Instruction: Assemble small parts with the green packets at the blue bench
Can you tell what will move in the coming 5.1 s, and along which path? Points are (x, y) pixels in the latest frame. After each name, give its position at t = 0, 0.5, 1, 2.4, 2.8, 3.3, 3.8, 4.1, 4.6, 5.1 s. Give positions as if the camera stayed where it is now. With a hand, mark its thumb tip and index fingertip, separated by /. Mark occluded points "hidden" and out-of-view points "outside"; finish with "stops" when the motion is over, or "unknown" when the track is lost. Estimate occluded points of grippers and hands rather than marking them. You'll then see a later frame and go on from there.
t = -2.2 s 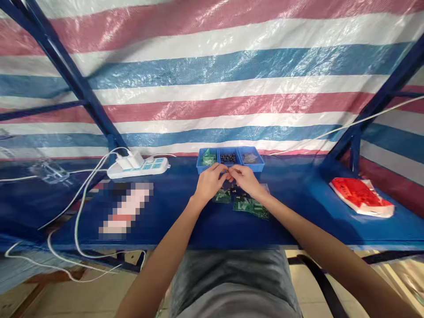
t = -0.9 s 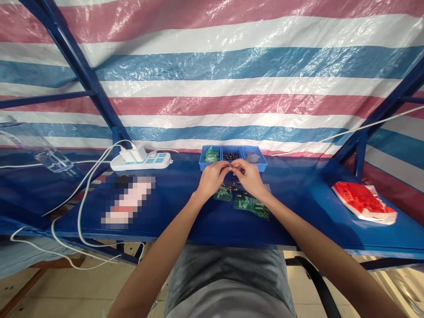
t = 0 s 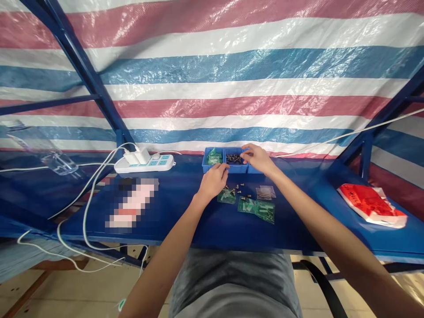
small clear plastic parts bag: (246, 156) (257, 160) (257, 160) (257, 160) (257, 160) (257, 160) (257, 160) (257, 160) hidden hidden
small clear plastic parts bag: (266, 192) (267, 194) (257, 186) (237, 175) (238, 173) (237, 171) (240, 171) (237, 170) (259, 160) (256, 160)
left hand: (227, 172)/(231, 171) (231, 176)/(234, 176) (232, 176)/(234, 177) (232, 173)/(234, 175) (234, 175)/(237, 171) (233, 178)/(237, 167) (237, 177)/(239, 176) (234, 174)/(233, 174) (229, 176)/(232, 171) (230, 179)/(233, 175)
right hand: (242, 157)/(242, 152) (257, 191)/(256, 181) (254, 187)/(253, 183) (237, 177)/(237, 180) (239, 175)/(240, 180) (239, 173)/(239, 176) (240, 170)/(240, 177) (240, 170)/(238, 172) (259, 161)/(256, 158) (239, 183)/(234, 186)

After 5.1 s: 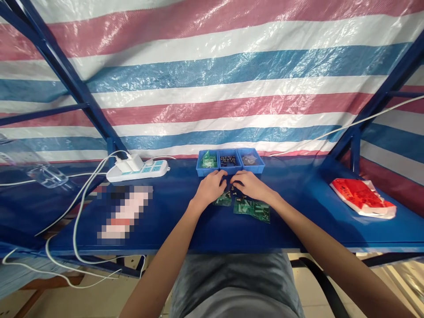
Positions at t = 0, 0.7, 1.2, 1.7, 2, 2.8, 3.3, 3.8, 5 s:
left hand: (224, 181)/(228, 176) (225, 182)/(229, 178) (229, 179)/(230, 180) (229, 183)/(230, 181) (230, 181)/(230, 180) (228, 177)/(232, 178) (231, 180)/(228, 186) (230, 176)/(228, 182) (231, 178)/(231, 179)
right hand: (234, 184)/(229, 187) (236, 181)/(231, 184) (235, 180)/(233, 180) (233, 180)/(233, 183) (233, 179)/(233, 186) (231, 177)/(240, 187) (231, 177)/(232, 181) (233, 179)/(234, 184) (232, 175)/(233, 177)

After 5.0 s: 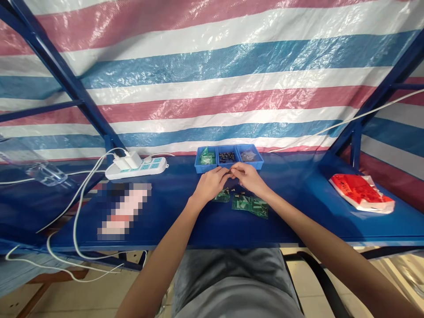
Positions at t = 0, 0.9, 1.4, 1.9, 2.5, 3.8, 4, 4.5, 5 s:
left hand: (229, 174)/(230, 175) (229, 177)/(227, 182) (226, 177)/(226, 181) (223, 173)/(224, 170) (217, 174)/(222, 171) (222, 178)/(223, 181) (224, 177)/(226, 179) (223, 174)/(228, 175) (224, 176)/(227, 174)
right hand: (231, 171)/(231, 173) (229, 175)/(231, 176) (231, 177)/(230, 176) (236, 168)/(237, 169) (232, 166)/(231, 167) (232, 179)/(230, 183) (231, 179)/(229, 180) stops

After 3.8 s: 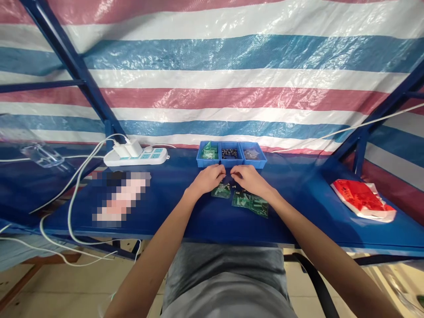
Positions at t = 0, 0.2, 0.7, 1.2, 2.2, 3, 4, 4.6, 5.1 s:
left hand: (223, 174)/(224, 177) (225, 173)/(227, 175) (224, 171)/(229, 172) (224, 173)/(228, 171) (227, 170)/(228, 169) (219, 160)/(218, 149) (223, 180)/(222, 176) (223, 179)/(221, 181) (218, 178)/(224, 178)
right hand: (233, 176)/(230, 180) (232, 176)/(230, 177) (230, 174)/(228, 177) (230, 172)/(229, 175) (231, 167)/(231, 172) (227, 171)/(229, 174) (230, 179)/(229, 181) stops

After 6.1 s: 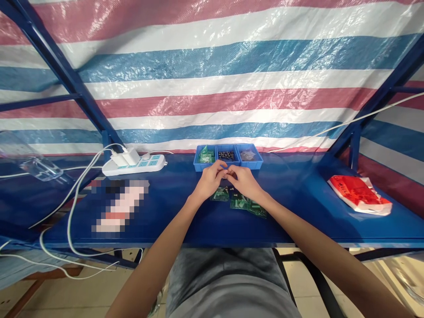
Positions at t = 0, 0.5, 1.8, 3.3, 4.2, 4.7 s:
left hand: (225, 170)/(228, 169) (226, 174)/(229, 172) (229, 173)/(226, 180) (226, 171)/(227, 176) (222, 282)/(240, 276) unknown

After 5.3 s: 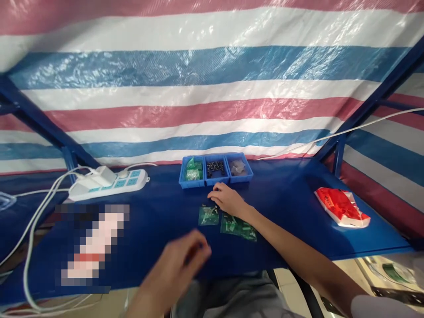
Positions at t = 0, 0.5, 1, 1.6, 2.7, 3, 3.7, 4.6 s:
left hand: (206, 247)/(210, 247) (212, 194)/(213, 188) (206, 191)/(198, 192) (218, 201)/(218, 197) (214, 194)/(214, 193) (213, 195)/(214, 194) (216, 198)/(214, 200) (213, 195)/(214, 194)
right hand: (212, 199)/(209, 200) (218, 194)/(215, 196) (217, 200)/(213, 204) (219, 196)/(216, 196) (214, 199)/(214, 196) (215, 195)/(216, 199) (219, 193)/(215, 195) (216, 193)/(214, 196)

